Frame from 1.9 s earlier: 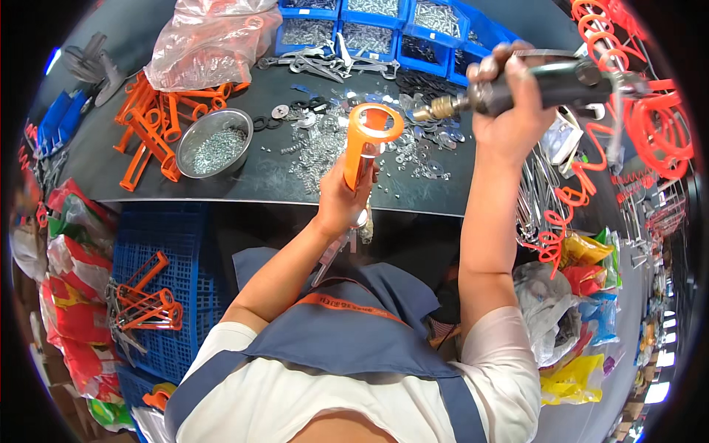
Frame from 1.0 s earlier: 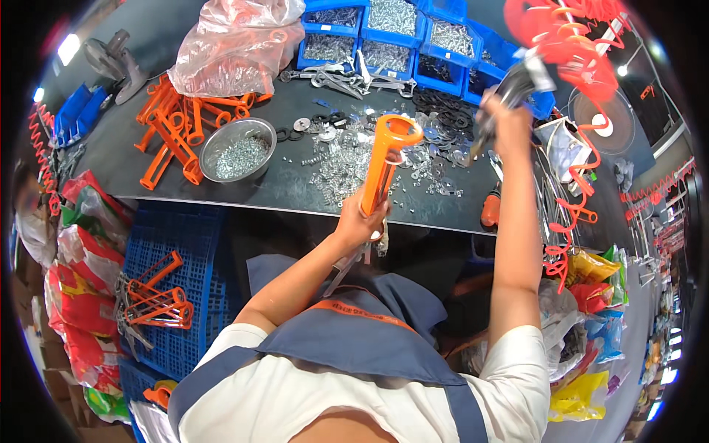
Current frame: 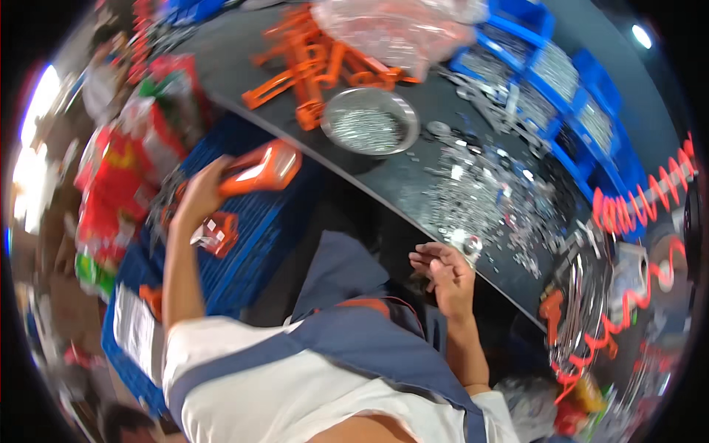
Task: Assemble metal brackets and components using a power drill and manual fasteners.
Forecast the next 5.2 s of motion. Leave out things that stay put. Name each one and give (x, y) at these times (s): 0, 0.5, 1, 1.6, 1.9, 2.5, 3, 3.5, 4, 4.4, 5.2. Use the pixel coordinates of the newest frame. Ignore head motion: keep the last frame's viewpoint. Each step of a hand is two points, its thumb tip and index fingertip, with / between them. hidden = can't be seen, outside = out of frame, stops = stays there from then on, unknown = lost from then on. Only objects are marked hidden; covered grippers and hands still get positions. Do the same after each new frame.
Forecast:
orange caulking gun: (246, 177) (172, 245) (183, 257) (184, 250) stops
silver trigger handle assembly: hidden hidden (464, 102) (428, 205) (390, 246) (412, 242) (425, 234) (380, 232) (385, 243) (387, 250) (404, 253)
left hand: (231, 186)/(233, 162) (154, 238)/(159, 215) (171, 256)/(168, 233) (408, 241)/(428, 203) (400, 253)/(409, 218) (416, 245)/(419, 223) (427, 247)/(429, 231) (388, 220)/(388, 216) (394, 230)/(395, 226) (396, 236)/(397, 232) (418, 225)/(419, 223)
right hand: (433, 262)/(426, 245) (519, 179)/(519, 175) (470, 114)/(475, 115) (428, 267)/(437, 261) (488, 256)/(490, 254) (486, 237)/(488, 234) (437, 247)/(442, 249) (514, 203)/(515, 203) (508, 209)/(514, 206) (500, 200)/(505, 195) (511, 216)/(504, 215)

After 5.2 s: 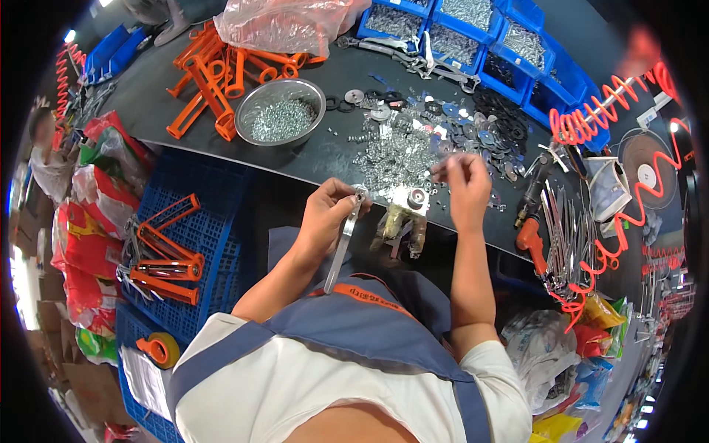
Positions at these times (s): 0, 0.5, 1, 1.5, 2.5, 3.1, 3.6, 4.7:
silver trigger handle assembly: (349, 227) (354, 243) (354, 235) (351, 225) (353, 221) (328, 202) (393, 213) (366, 218)
steel plunger rod: hidden hidden hidden (559, 264) (489, 226) (379, 220) (419, 235) (409, 255)
left hand: (355, 196)/(356, 193) (363, 211)/(362, 208) (362, 218)/(362, 191) (348, 205)/(362, 187) (368, 207)/(361, 174) (357, 220)/(360, 189) (366, 231)/(380, 189) (390, 237)/(404, 219)
right hand: (452, 158)/(445, 160) (379, 227)/(378, 220) (378, 245)/(381, 217) (560, 272)/(559, 273) (484, 256)/(483, 242) (413, 258)/(401, 236) (409, 219)/(413, 210) (478, 216)/(484, 214)

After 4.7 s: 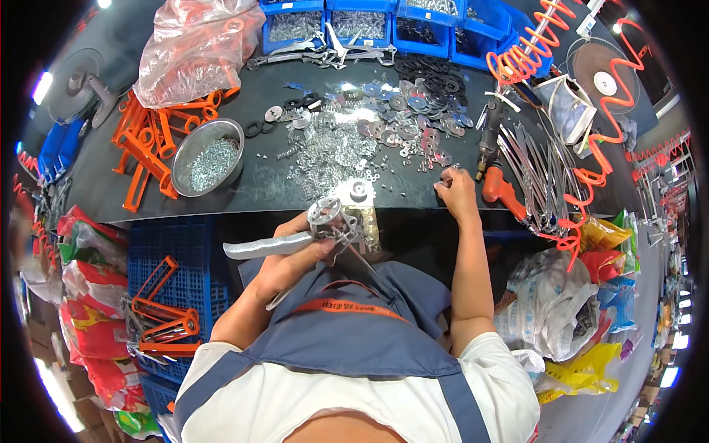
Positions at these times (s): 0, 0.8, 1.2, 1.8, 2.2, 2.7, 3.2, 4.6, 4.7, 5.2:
silver trigger handle assembly: (301, 233) (325, 232) (328, 238) (343, 259) (315, 259) (327, 250) (348, 244) (352, 258) (354, 255) (359, 255)
steel plunger rod: (357, 254) (373, 249) (377, 266) (380, 281) (362, 280) (364, 277) (380, 270) hidden hidden hidden
left hand: (330, 243)/(341, 220) (354, 235)/(361, 209) (353, 243)/(355, 229) (365, 266)/(359, 260) (335, 264)/(339, 258) (348, 261)/(348, 258) (365, 252)/(365, 247) (371, 251)/(364, 225) (374, 248)/(366, 220) (376, 249)/(369, 219)
right hand: (437, 184)/(443, 180) (414, 200)/(414, 186) (373, 237)/(369, 229) (367, 266)/(359, 246) (299, 151)/(296, 146) (360, 118)/(368, 121) (368, 171)/(363, 159) (366, 182)/(366, 181) (354, 172)/(354, 169) (255, 148)/(244, 138)

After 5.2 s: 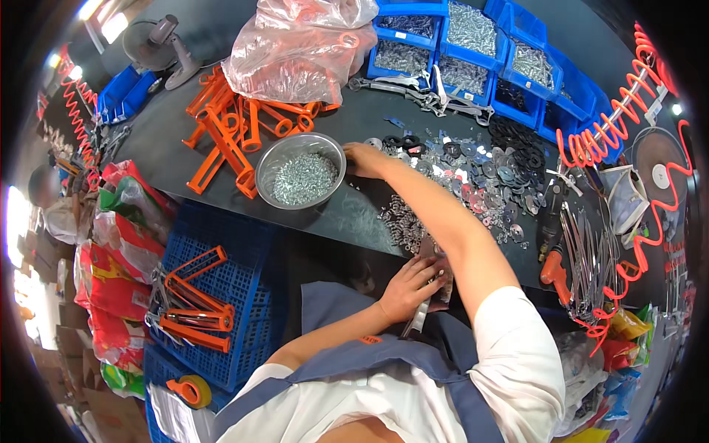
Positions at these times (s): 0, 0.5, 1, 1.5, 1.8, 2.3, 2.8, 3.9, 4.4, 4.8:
black plastic ring: (348, 158) (426, 201) (443, 273) (434, 278) (441, 278) (441, 278) hidden hidden hidden hidden
orange caulking gun frame: (229, 152) (229, 152) (229, 152) (229, 152) (229, 152) (213, 108) (481, 239) (432, 238) (440, 231) (443, 228)
left hand: (439, 304)/(445, 276) (427, 309)/(444, 279) (426, 281)/(431, 266) (423, 289)/(426, 283) (271, 168)/(261, 163) (251, 147)/(261, 132) (436, 298)/(451, 253) (430, 291)/(433, 261) (430, 291)/(431, 260) (430, 292)/(426, 256)
right hand: (345, 170)/(335, 155) (441, 200)/(436, 196) (454, 275)/(456, 271) (447, 290)/(446, 277) (494, 281)/(492, 264) (474, 255)/(474, 240) (457, 234)/(474, 207) (475, 253)/(477, 247) (466, 189)/(465, 186) (484, 246)/(482, 254)

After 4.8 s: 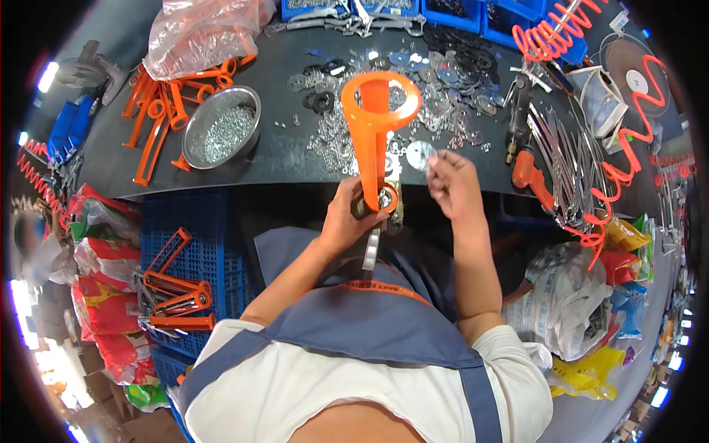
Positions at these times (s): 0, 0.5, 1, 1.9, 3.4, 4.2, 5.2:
orange caulking gun frame: (374, 142) (379, 143) (375, 145) (356, 131) (356, 131) (356, 131) (381, 136)
round metal disc: (420, 155) (389, 196) stops
orange pneumatic drill: (530, 177) (530, 177) (530, 177) (530, 178) (442, 231) (483, 243) (411, 169)
small silver screw: hidden hidden hidden hidden (332, 213) (396, 211) hidden
left hand: (385, 216)/(368, 178) (384, 218)/(373, 182) (380, 221)/(382, 192) (246, 133)/(242, 123) (316, 207)/(334, 211) (364, 233)/(364, 223) (387, 222)/(389, 212)
right hand: (432, 154)/(432, 163) (389, 201)/(393, 222) (390, 201)/(400, 205) (524, 185)/(529, 182) (426, 263)/(410, 231) (461, 270)/(456, 237) (430, 199)/(432, 195)

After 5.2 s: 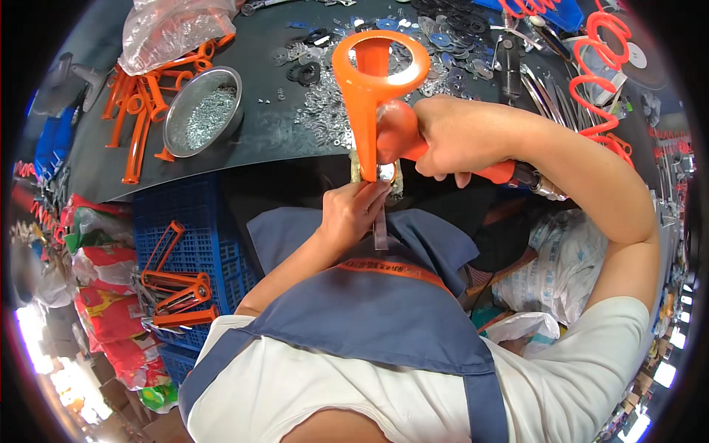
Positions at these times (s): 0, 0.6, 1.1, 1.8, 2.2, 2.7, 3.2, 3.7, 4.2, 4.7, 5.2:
silver trigger handle assembly: (381, 225) (377, 228) (377, 228) (377, 228) (377, 228) (379, 226) (377, 227) (362, 216) (348, 216) (319, 211) (353, 219)
steel plunger rod: hidden hidden hidden hidden hidden hidden hidden hidden hidden (227, 154) (372, 136)
orange caulking gun frame: (371, 102) (379, 103) (379, 103) (379, 103) (379, 103) (396, 102) (384, 108) (368, 103) (321, 103) (213, 140) (371, 102)
orange pneumatic drill: (408, 135) (476, 226) (455, 222) (444, 231) (432, 250) (460, 202) (405, 162) (542, 135) (538, 158) stops
small silver screw: hidden hidden (347, 198) (345, 195) (342, 193) (388, 181) hidden hidden hidden hidden hidden
left hand: (385, 193)/(386, 183) (328, 188)/(343, 199) (331, 192)/(345, 192) (331, 188)/(338, 197) (327, 187)/(343, 192) (380, 202)/(360, 165) (393, 188)/(376, 157) (235, 100)/(212, 83) (326, 159)/(367, 129) (169, 167)/(232, 120) (360, 149)/(386, 142)
right hand: (431, 166)/(432, 162) (459, 254)/(451, 212) (445, 252)/(430, 218) (432, 251)/(421, 218) (420, 261)/(412, 248) (461, 223)/(453, 192) (439, 197)/(431, 181) (543, 153)/(542, 143) (396, 206)/(399, 184) (377, 198)/(369, 226) (385, 129)/(389, 116)

